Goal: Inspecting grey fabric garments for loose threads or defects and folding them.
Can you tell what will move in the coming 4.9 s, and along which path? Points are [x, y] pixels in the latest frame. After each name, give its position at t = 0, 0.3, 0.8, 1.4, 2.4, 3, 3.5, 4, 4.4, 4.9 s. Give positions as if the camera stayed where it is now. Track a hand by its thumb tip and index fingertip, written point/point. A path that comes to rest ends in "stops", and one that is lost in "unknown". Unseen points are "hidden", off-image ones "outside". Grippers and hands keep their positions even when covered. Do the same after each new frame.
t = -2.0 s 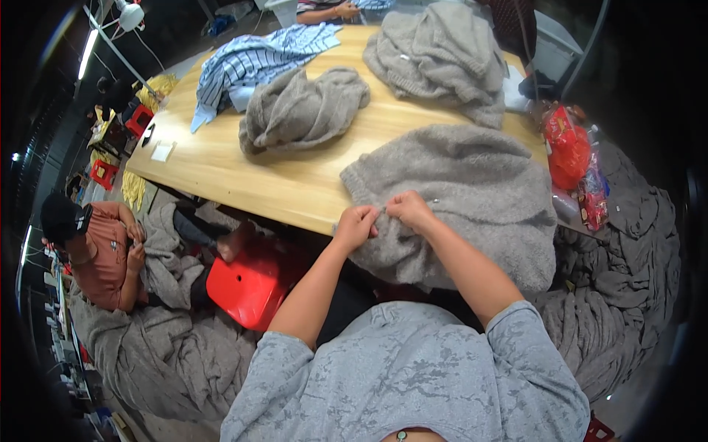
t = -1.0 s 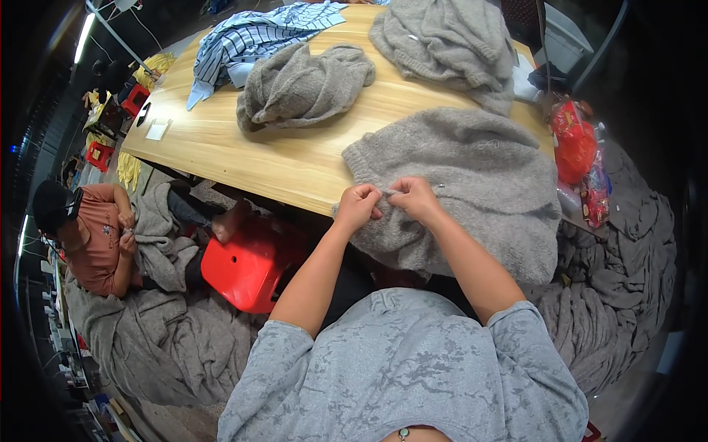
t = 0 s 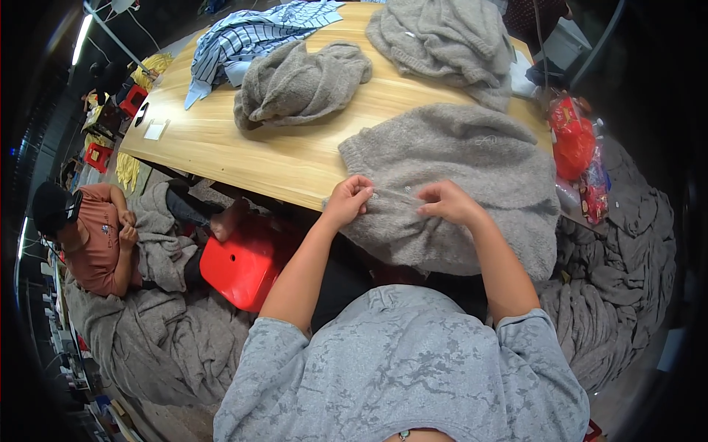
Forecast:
grey knit cardigan: [456, 183] [457, 184] [461, 187] [458, 186] [456, 181] [444, 174] [444, 174] [445, 183] [454, 192] [459, 188]
left hand: [372, 190]/[373, 189] [391, 194]/[399, 184] [401, 198]/[397, 203] [401, 201]/[406, 194] [412, 193]/[408, 189] [414, 193]/[407, 191] [407, 193]/[406, 193] [405, 192]/[401, 190] [393, 185]/[398, 177] [424, 196]/[422, 189]
right hand: [418, 210]/[417, 203] [419, 205]/[419, 201] [407, 204]/[411, 197] [408, 187]/[413, 187] [417, 190]/[418, 185] [421, 185]/[421, 183] [419, 183]/[422, 181] [413, 189]/[418, 192] [452, 209]/[460, 206] [429, 202]/[436, 191]

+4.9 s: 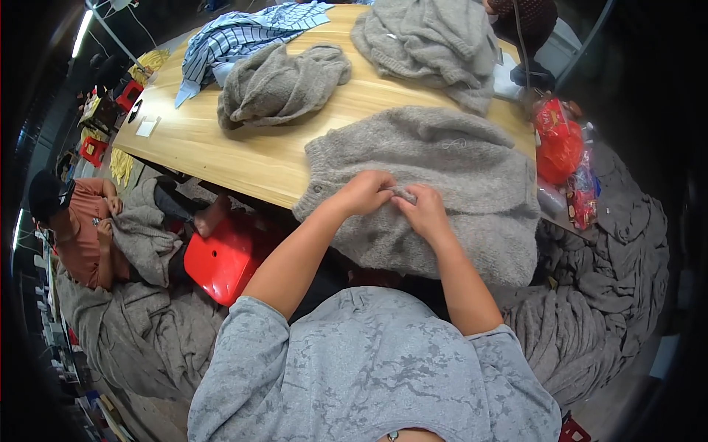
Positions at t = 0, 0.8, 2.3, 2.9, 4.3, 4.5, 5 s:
grey knit cardigan: [429, 188] [425, 188] [443, 189] [426, 191] [364, 239] [486, 205] hidden
left hand: [392, 195]/[391, 189] [386, 210]/[393, 202] [385, 203]/[388, 198] [387, 204]/[390, 204] [248, 192]/[253, 190] [241, 200]/[244, 196] [285, 160]/[287, 153]
right hand: [397, 201]/[406, 191] [404, 191]/[406, 188] [395, 204]/[396, 202] [401, 198]/[400, 193] [342, 297]/[335, 281] [584, 177]/[579, 174] [605, 282]/[601, 280]

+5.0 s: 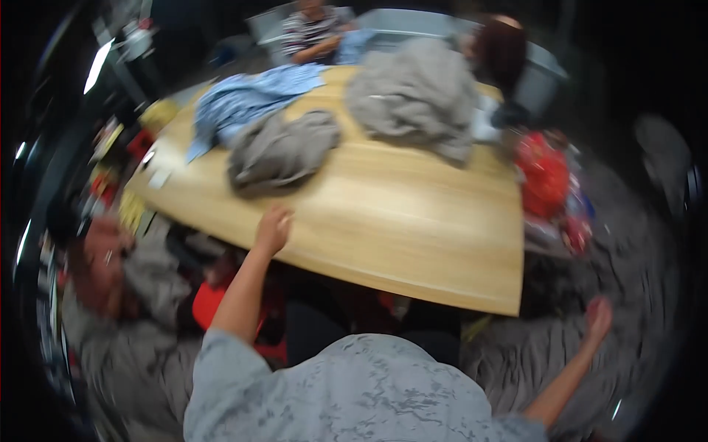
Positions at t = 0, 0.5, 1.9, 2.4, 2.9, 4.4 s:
grey knit cardigan: [282, 150] [282, 152] [371, 160] [441, 125] [457, 131] [362, 238]
left hand: [287, 219]/[288, 213] [310, 200]/[306, 187] [426, 235]/[431, 198] [359, 171]/[364, 141] [354, 50]/[365, 13] [347, 290]/[353, 275]
right hand: [605, 302]/[601, 300] [518, 282]/[515, 281] [377, 9]/[363, 8] unknown

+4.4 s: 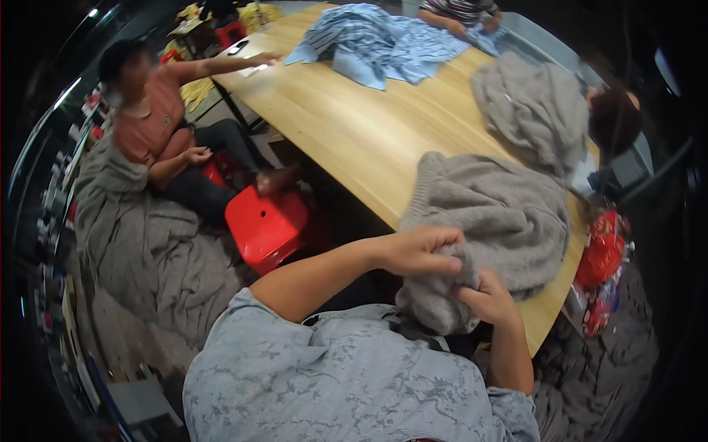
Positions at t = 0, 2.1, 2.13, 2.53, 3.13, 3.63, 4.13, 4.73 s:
grey knit cardigan: [487, 227] [476, 234] [475, 235] [470, 238] [485, 256] [483, 230] [485, 232] [468, 234]
left hand: [455, 270]/[459, 257] [412, 172]/[408, 157] [412, 173]/[407, 159] [400, 140]/[398, 135] [425, 248]/[439, 219] [443, 194]/[445, 175] [417, 219]/[417, 215] [430, 215]/[429, 209]
right hand: [457, 291]/[452, 283] [546, 208]/[553, 194] [544, 199]/[551, 186] [556, 199]/[557, 190] [506, 306]/[526, 291] [541, 267]/[555, 247] [427, 219]/[426, 211] [452, 191]/[450, 183]

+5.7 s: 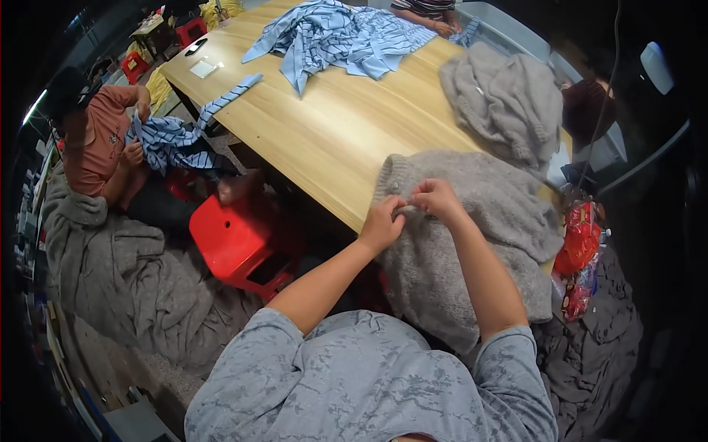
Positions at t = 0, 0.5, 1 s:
left hand: [400, 213]/[401, 204] [385, 215]/[388, 206] [373, 209]/[377, 201]
right hand: [415, 197]/[414, 195] [396, 195]/[399, 193] [377, 200]/[378, 196]

